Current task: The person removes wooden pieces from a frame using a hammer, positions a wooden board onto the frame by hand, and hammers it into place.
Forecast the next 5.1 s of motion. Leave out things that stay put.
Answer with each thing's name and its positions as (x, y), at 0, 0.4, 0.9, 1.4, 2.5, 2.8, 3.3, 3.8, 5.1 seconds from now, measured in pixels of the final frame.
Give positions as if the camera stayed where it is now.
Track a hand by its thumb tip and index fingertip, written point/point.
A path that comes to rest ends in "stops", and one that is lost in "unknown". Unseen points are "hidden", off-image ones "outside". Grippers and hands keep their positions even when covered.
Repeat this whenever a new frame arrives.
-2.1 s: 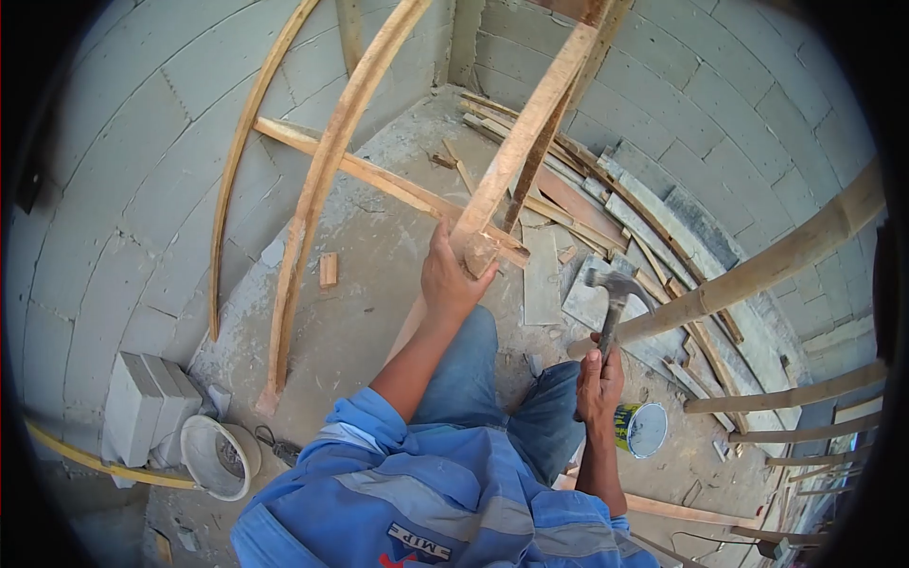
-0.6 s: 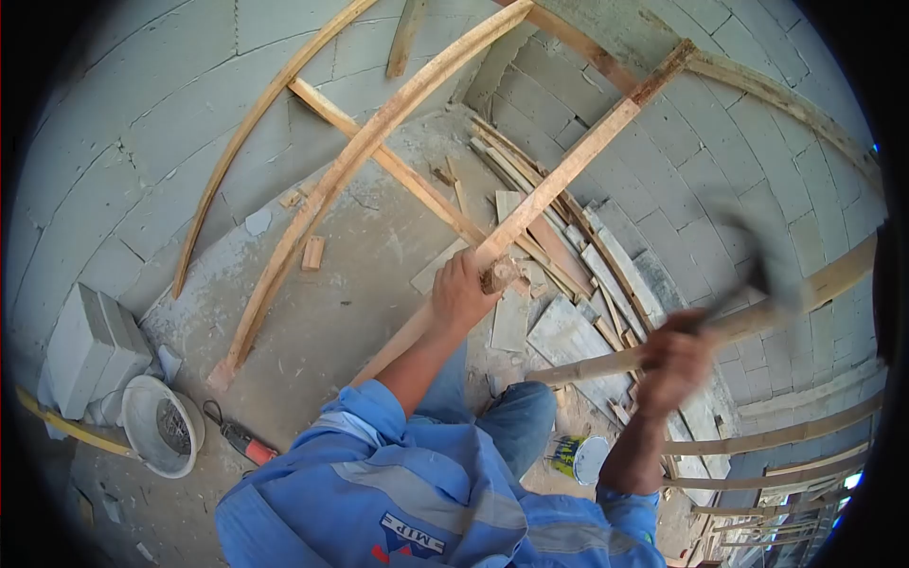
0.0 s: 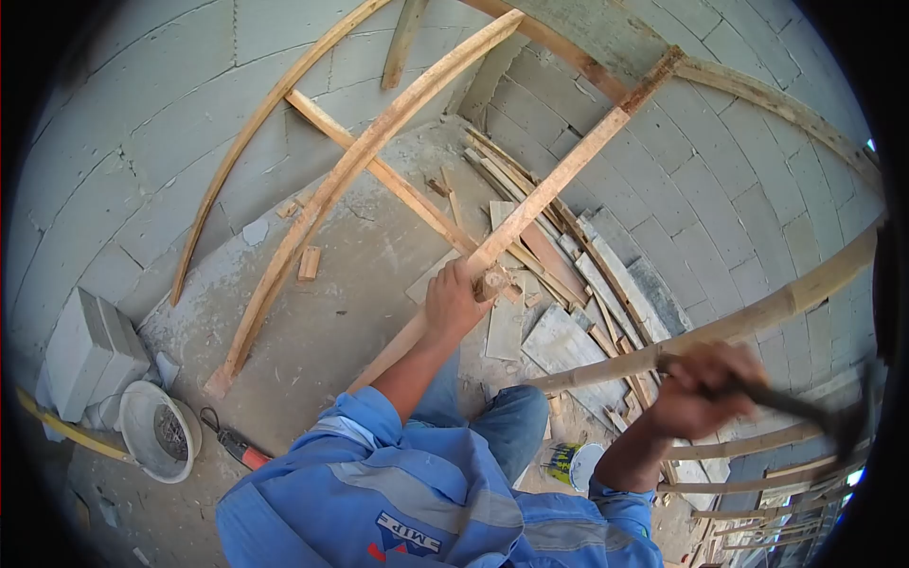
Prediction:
claw hammer: (795, 408) (589, 295) (572, 303) (547, 292) (567, 304) (676, 389) (750, 447) (778, 452) (529, 311)
left hand: (490, 297)/(466, 261) (493, 305)/(470, 272) (493, 311)/(468, 277) (488, 278)/(460, 246) (490, 297)/(467, 264) (495, 296)/(470, 262) (492, 298)/(468, 263) (493, 295)/(467, 260) (490, 284)/(468, 248)
right hand: (751, 416)/(734, 366) (582, 348)/(583, 351) (571, 345)/(563, 351) (552, 331)/(557, 335) (566, 347)/(568, 344) (608, 365)/(601, 355) (711, 441)/(698, 398) (744, 429)/(720, 387) (540, 354)/(541, 358)

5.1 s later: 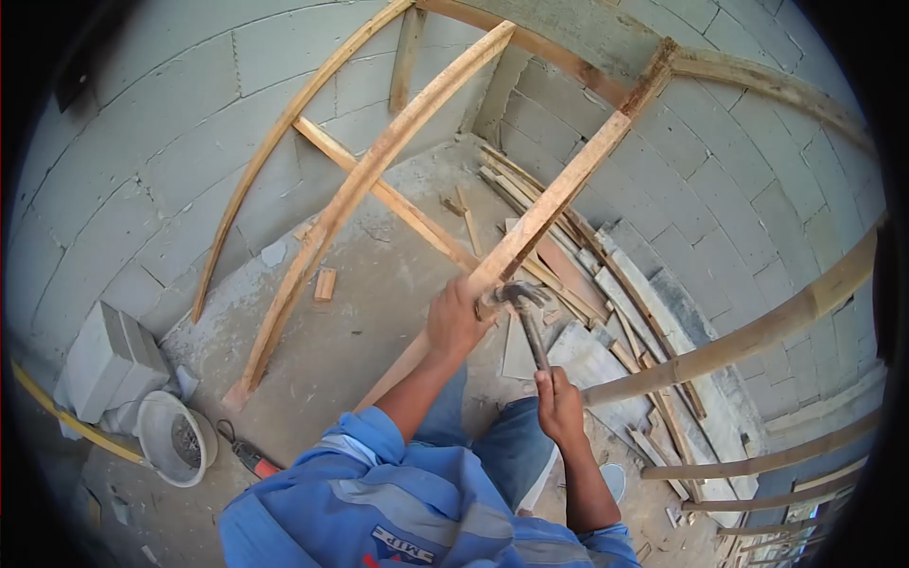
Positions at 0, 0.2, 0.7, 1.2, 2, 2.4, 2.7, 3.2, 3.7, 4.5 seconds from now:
claw hammer: (530, 329) (568, 348) (546, 372) (518, 398) (562, 366) (529, 317) (729, 337) (704, 349) (740, 346) (533, 319)
left hand: (491, 303)/(466, 267) (493, 316)/(470, 280) (497, 320)/(476, 265) (508, 319)/(503, 291) (508, 305)/(472, 271) (504, 308)/(470, 283) stops
right hand: (541, 374)/(543, 378) (550, 386)/(542, 396) (535, 392)/(525, 409) (508, 414)/(503, 430) (564, 393)/(560, 392) (551, 349)/(556, 342) (689, 363)/(658, 341) (661, 375)/(642, 346) (704, 358)/(667, 348) (546, 351)/(552, 358)

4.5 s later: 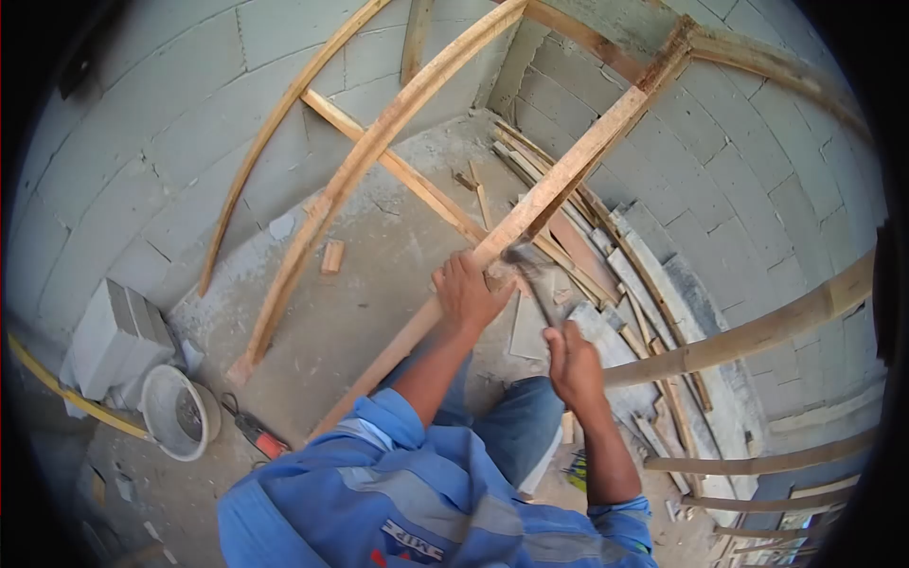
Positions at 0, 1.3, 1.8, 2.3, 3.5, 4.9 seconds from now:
claw hammer: (540, 295) (716, 449) (719, 456) (711, 455) (520, 301) (561, 290)
left hand: (509, 280)/(474, 255) (510, 282)/(475, 257) (509, 282)/(472, 252) (507, 283)/(472, 253) (505, 283)/(473, 250) (494, 307)/(459, 276)
right hand: (552, 330)/(558, 337) (665, 444)/(638, 387) (679, 453)/(662, 389) (676, 452)/(663, 390) (529, 331)/(538, 336) (557, 339)/(558, 342)

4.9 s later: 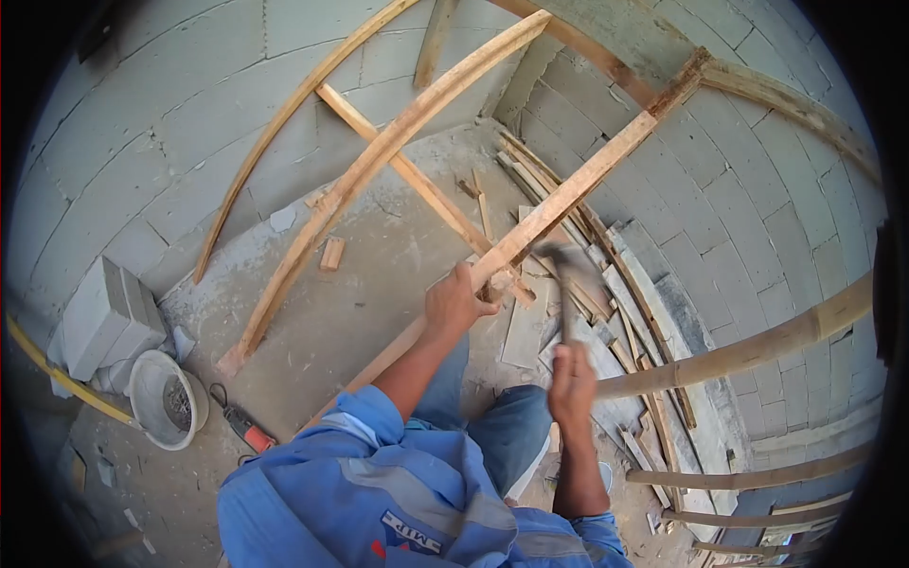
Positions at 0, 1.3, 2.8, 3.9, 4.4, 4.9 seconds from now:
claw hammer: (567, 301) (680, 473) (633, 454) (516, 326) (515, 332) (524, 366)
right hand: (561, 348)/(560, 351) (608, 400)/(596, 379) (550, 381)/(559, 380) (527, 364)/(537, 365) (522, 373)/(531, 378) (516, 363)/(505, 373)

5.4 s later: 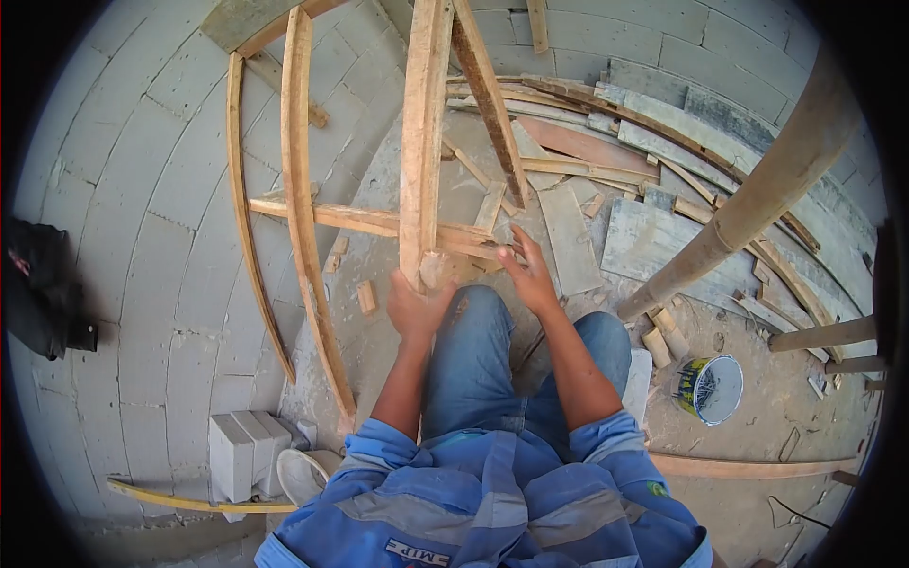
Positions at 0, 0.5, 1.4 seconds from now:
left hand: (454, 278)/(414, 271) (453, 278)/(414, 271) (437, 277)/(406, 250)
right hand: (498, 250)/(514, 226) (463, 234)/(480, 226) (465, 232)/(479, 227)

